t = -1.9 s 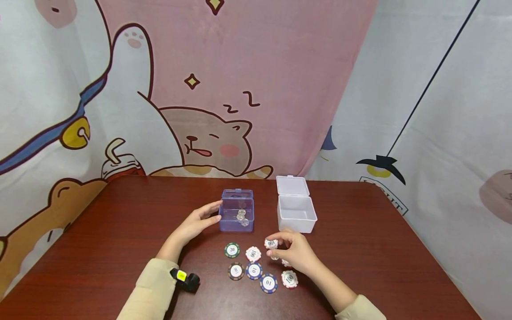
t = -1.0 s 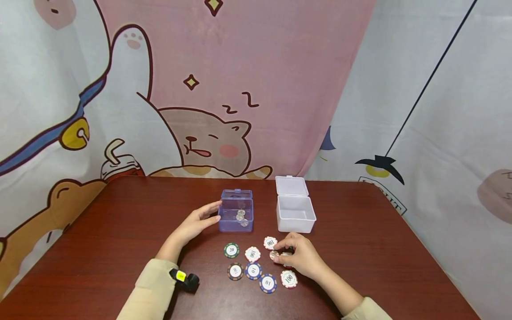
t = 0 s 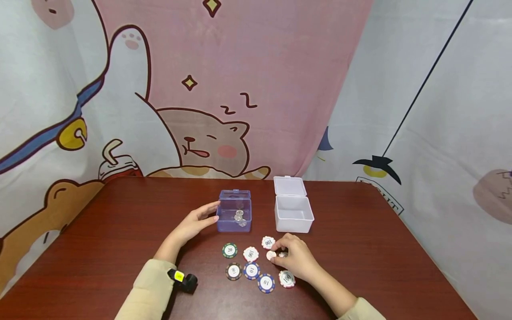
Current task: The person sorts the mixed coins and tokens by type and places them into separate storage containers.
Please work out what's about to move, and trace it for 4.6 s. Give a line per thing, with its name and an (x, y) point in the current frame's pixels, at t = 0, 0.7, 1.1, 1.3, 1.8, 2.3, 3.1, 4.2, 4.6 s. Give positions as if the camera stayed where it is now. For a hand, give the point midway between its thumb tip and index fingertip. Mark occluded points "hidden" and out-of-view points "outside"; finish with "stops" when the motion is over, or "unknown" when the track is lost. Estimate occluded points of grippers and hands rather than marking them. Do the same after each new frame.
silver coin: (270, 255) (266, 255) (258, 244) (253, 239) (245, 222) (242, 211) (242, 204) hidden hidden
right hand: (277, 257) (275, 253) (267, 243) (262, 238) (256, 221) (251, 210) (250, 203) (250, 198) (256, 198)

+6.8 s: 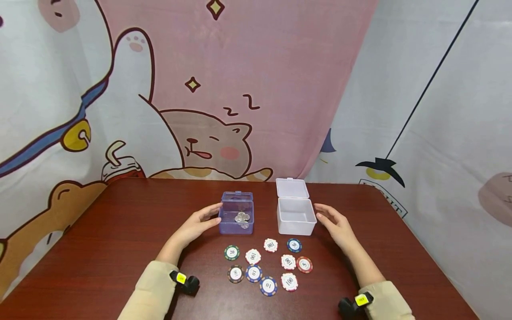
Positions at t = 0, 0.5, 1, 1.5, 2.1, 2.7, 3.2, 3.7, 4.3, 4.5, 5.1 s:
green poker chip: (232, 253) (232, 253) (232, 253) (232, 253) (232, 253) (232, 253) (232, 252) (232, 253) (231, 252) (235, 251) (249, 243)
left hand: (226, 213) (226, 213) (226, 212) (223, 213) (222, 235) (233, 251) (239, 253) (239, 255) (237, 255) (242, 254) (256, 246)

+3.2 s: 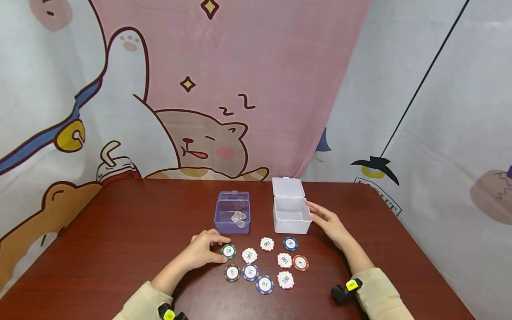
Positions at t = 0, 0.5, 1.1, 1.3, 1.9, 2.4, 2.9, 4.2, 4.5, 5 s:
green poker chip: (229, 252) (228, 252) (227, 251) (232, 250) (245, 242) (263, 232) (275, 217) (287, 206) (287, 206) (285, 211)
left hand: (235, 252) (235, 254) (234, 254) (238, 253) (253, 245) (271, 235) (282, 219) (294, 207) stops

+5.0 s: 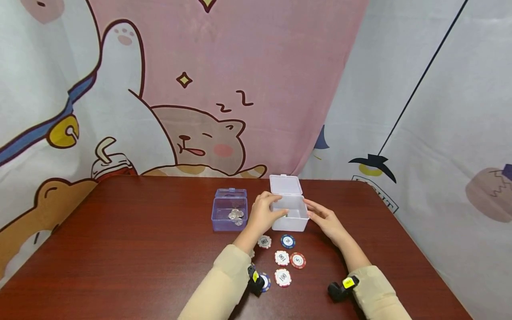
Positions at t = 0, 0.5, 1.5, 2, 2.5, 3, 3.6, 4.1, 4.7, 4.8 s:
white 100 poker chip: (265, 242) (265, 242) (265, 242) (265, 241) (265, 244) (266, 245) (269, 237) (273, 229) (278, 211) (279, 208)
left hand: (291, 204) (287, 215) (277, 241) (275, 243) (275, 246) (276, 246) (279, 238) (283, 229) (289, 211) (289, 210)

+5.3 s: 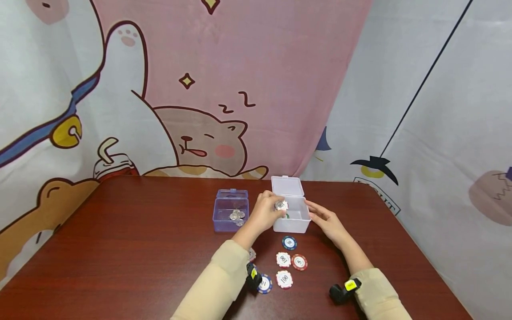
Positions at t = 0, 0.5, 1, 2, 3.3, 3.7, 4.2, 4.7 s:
white 100 poker chip: (282, 205) (282, 205) (281, 216) stops
left hand: (291, 206) (292, 206) (291, 205) (289, 222) (289, 260) stops

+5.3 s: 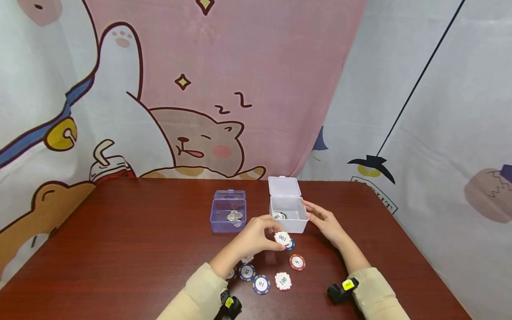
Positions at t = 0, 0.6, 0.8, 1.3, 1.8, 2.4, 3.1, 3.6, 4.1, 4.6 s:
white 100 poker chip: (282, 238) (281, 220) (281, 214) (281, 206) (281, 203) (279, 214) stops
left hand: (290, 242) (289, 222) (289, 217) (288, 208) (288, 203) (288, 203) (290, 207) (298, 223) (304, 244) (305, 259)

